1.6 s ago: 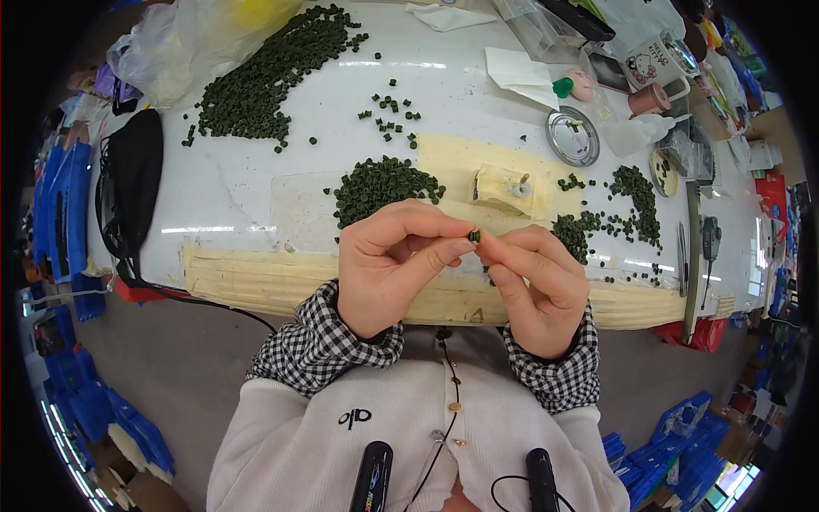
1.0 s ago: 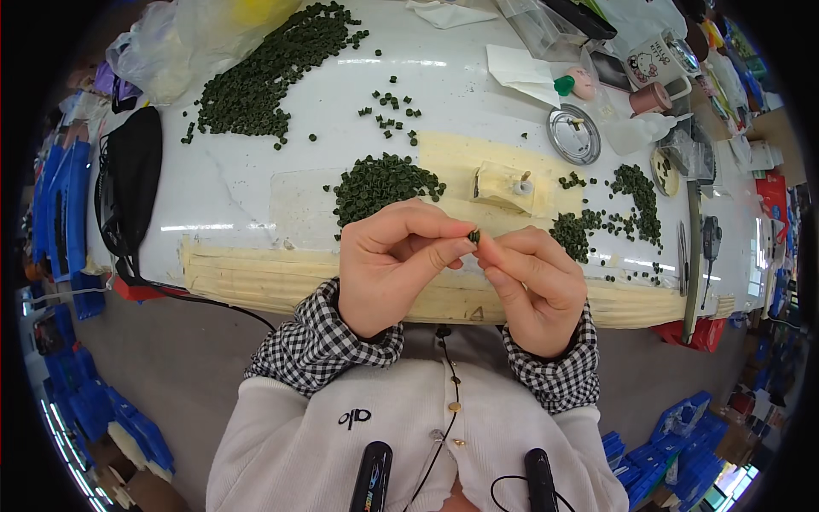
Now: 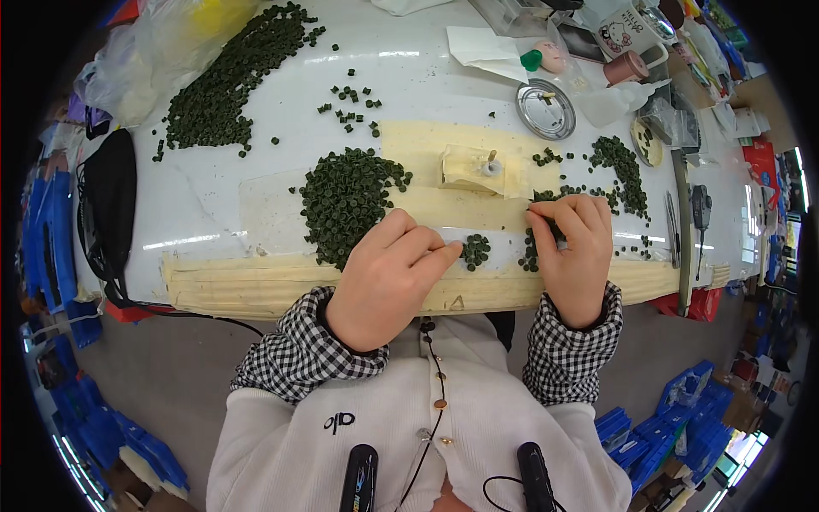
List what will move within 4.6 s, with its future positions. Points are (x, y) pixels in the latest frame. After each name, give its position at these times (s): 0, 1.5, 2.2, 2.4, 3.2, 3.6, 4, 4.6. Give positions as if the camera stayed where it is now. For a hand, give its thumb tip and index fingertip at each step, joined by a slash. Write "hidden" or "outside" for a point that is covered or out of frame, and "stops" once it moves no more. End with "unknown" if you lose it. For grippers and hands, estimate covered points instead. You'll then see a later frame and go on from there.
small dark green plastic piece: hidden (435, 232) (440, 237) (449, 246) (449, 236) (449, 232) stops
left hand: (435, 261)/(453, 250) (425, 246)/(433, 218) (428, 256)/(435, 229) (434, 265)/(445, 237) (434, 255)/(440, 230) (431, 252)/(436, 228) (426, 245)/(429, 221) (426, 243)/(433, 223)
right hand: (539, 217)/(546, 210) (473, 240)/(459, 220) (469, 245)/(464, 219) (463, 247)/(463, 224) (460, 243)/(464, 220) (457, 247)/(459, 219) (452, 256)/(450, 222) (453, 260)/(449, 228)

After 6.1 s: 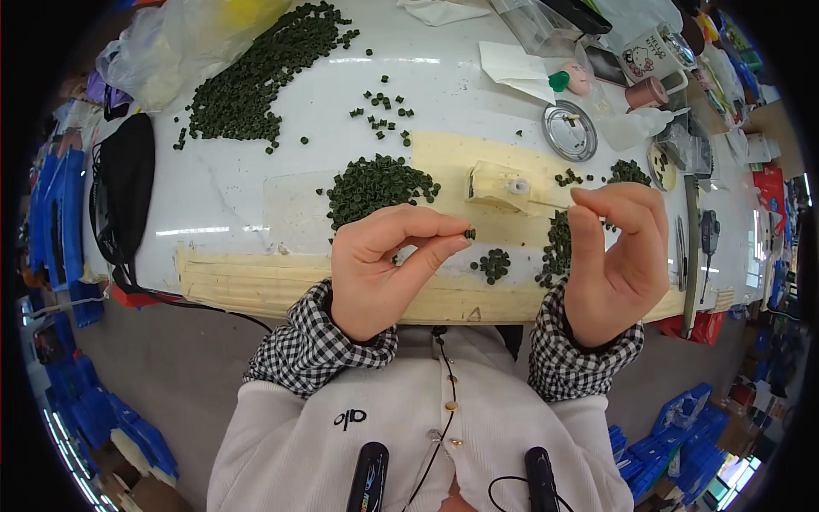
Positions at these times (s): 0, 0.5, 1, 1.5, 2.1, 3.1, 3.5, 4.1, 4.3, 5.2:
needle applicator with wooden handle: (563, 207) (508, 239) (544, 190) (531, 178) stops
small dark green plastic piece: (470, 234) (476, 241) (475, 241) (468, 233) (466, 238) (468, 236) (469, 238) (472, 236) (471, 230) (470, 256)
left hand: (444, 246)/(455, 231) (459, 252)/(462, 237) (457, 251)/(462, 233) (442, 245)/(453, 229) (450, 250)/(458, 231) (452, 255)/(458, 230) (449, 250)/(457, 231) (453, 244)/(460, 226) (450, 245)/(459, 223) (451, 261)/(456, 248)
right hand: (553, 204)/(568, 194) (521, 231)/(519, 223) (551, 186)/(557, 188) (523, 234)/(527, 207) (482, 272)/(473, 235) (491, 268)/(482, 231) (488, 270)/(478, 233) (486, 266)/(481, 230) (486, 262)/(482, 226) (545, 257)/(551, 232)

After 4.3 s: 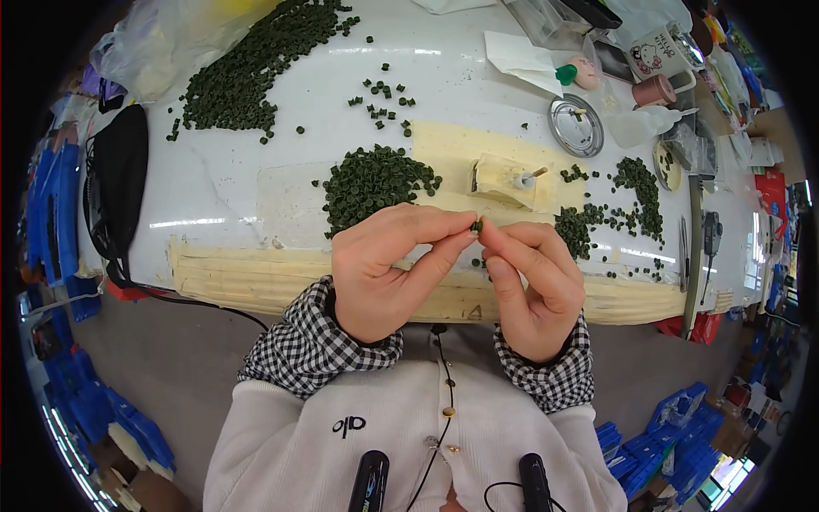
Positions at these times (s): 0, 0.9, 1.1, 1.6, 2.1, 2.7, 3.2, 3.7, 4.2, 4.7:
small dark green plastic piece: (475, 227) (473, 253) (465, 264) (471, 268) (471, 268) hidden hidden hidden hidden hidden
small dark green plastic piece: hidden hidden hidden hidden hidden (453, 233) (471, 254) stops
tiny dark green cap: hidden hidden hidden hidden hidden (505, 247) (482, 251) hidden hidden hidden
left hand: (452, 241)/(462, 219) (452, 258)/(458, 244) (449, 270)/(455, 257) (408, 222)/(409, 211) (415, 209)/(417, 200) (429, 231)/(458, 218) (452, 261)/(466, 238) (455, 257)/(465, 236) (458, 260)/(469, 236) (454, 259)/(465, 244)
right hand: (490, 259)/(486, 222) (550, 255)/(557, 230) (566, 250)/(571, 241) (562, 247)/(570, 241) (542, 252)/(537, 238) (507, 257)/(498, 239) (485, 261)/(494, 248) (482, 265)/(487, 247) (483, 272)/(486, 248) (476, 275)/(477, 252)

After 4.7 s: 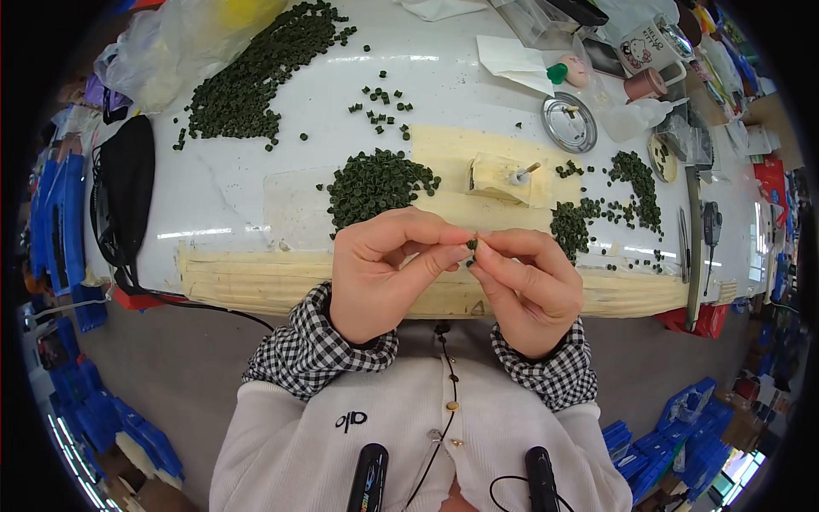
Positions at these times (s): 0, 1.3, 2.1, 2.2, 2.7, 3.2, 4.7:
needle applicator with wooden handle: (531, 169) (531, 169) (531, 169) (531, 169) (532, 170) (527, 231) (521, 174)
small dark green plastic piece: (472, 244) (476, 246) (476, 240) (473, 237) (472, 231) (476, 238) (465, 227)
left hand: (454, 254)/(463, 239) (459, 259)/(468, 239) (455, 256)/(465, 233) (454, 254)/(463, 232) (454, 249)/(461, 227) (461, 252)/(467, 231) (449, 240)/(456, 219)
right hand: (476, 270)/(475, 246) (480, 264)/(478, 244) (488, 261)/(492, 229) (514, 238)/(525, 205) (546, 181)/(556, 172) (534, 229)/(527, 216) (522, 236)/(523, 201)

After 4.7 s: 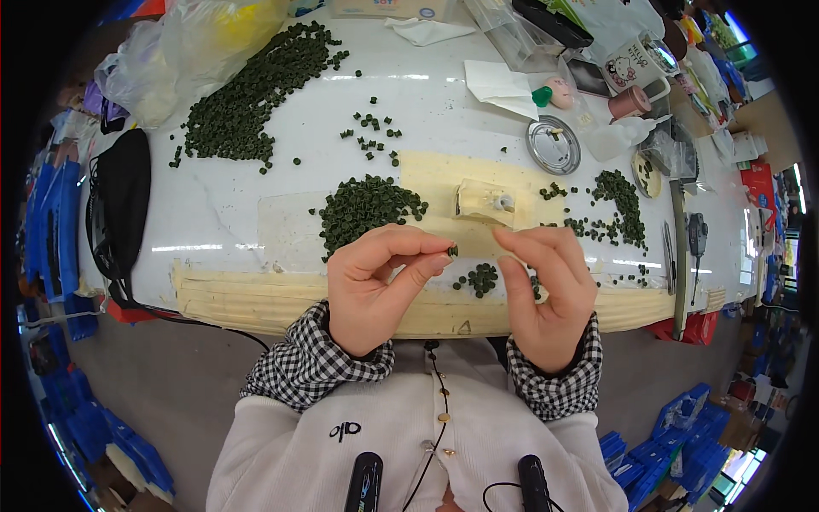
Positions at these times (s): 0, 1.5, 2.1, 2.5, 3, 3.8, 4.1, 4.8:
small dark green plastic piece: (452, 251) (450, 288) (450, 288) hidden hidden hidden hidden hidden
small dark green plastic piece: hidden hidden hidden hidden (444, 265) (462, 274) stops
tiny dark green cap: hidden hidden hidden (485, 269) (487, 268) (470, 269) (467, 265) hidden
left hand: (437, 264)/(443, 243) (415, 227)/(418, 214) (415, 237)/(418, 231) (442, 278)/(457, 264) (433, 270)/(452, 244) (445, 289)/(454, 265) (445, 284)/(450, 258) (444, 279)/(448, 255)
right hand: (506, 259)/(507, 226) (551, 251)/(560, 242) (488, 278)/(484, 258) (489, 278)/(481, 263) (488, 280)/(488, 261) (470, 279)/(474, 265) (468, 282)/(470, 261) (463, 293)/(464, 265)

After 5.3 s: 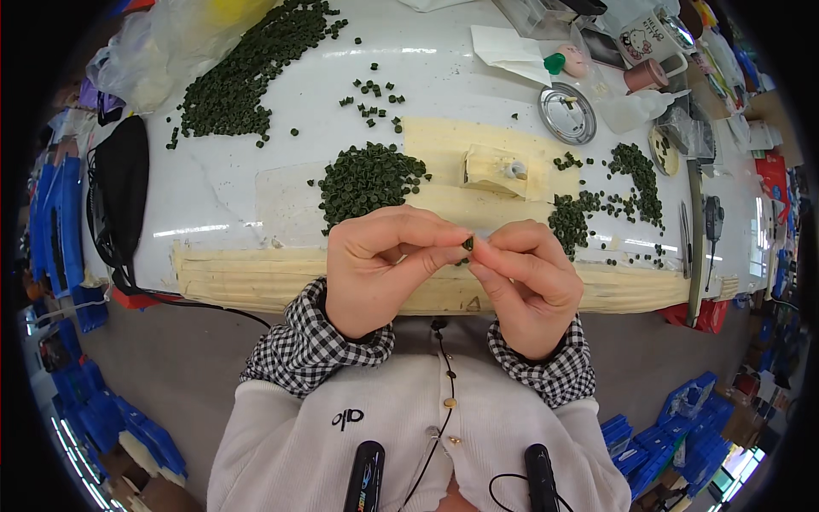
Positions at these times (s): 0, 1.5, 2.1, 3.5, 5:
needle applicator with wooden handle: (517, 168) (517, 168) (585, 194) (520, 158) (514, 159)
small dark green plastic piece: (468, 243) (469, 227) (471, 227) (470, 228) (444, 239)
left hand: (448, 256)/(460, 237) (451, 240)/(456, 221) (451, 241)/(459, 222) (451, 244)/(457, 222) (410, 230)/(419, 220)
right hand: (474, 267)/(474, 243) (525, 222)/(540, 195) (571, 194)/(588, 187) (531, 160)/(543, 156) (556, 242)/(564, 236)

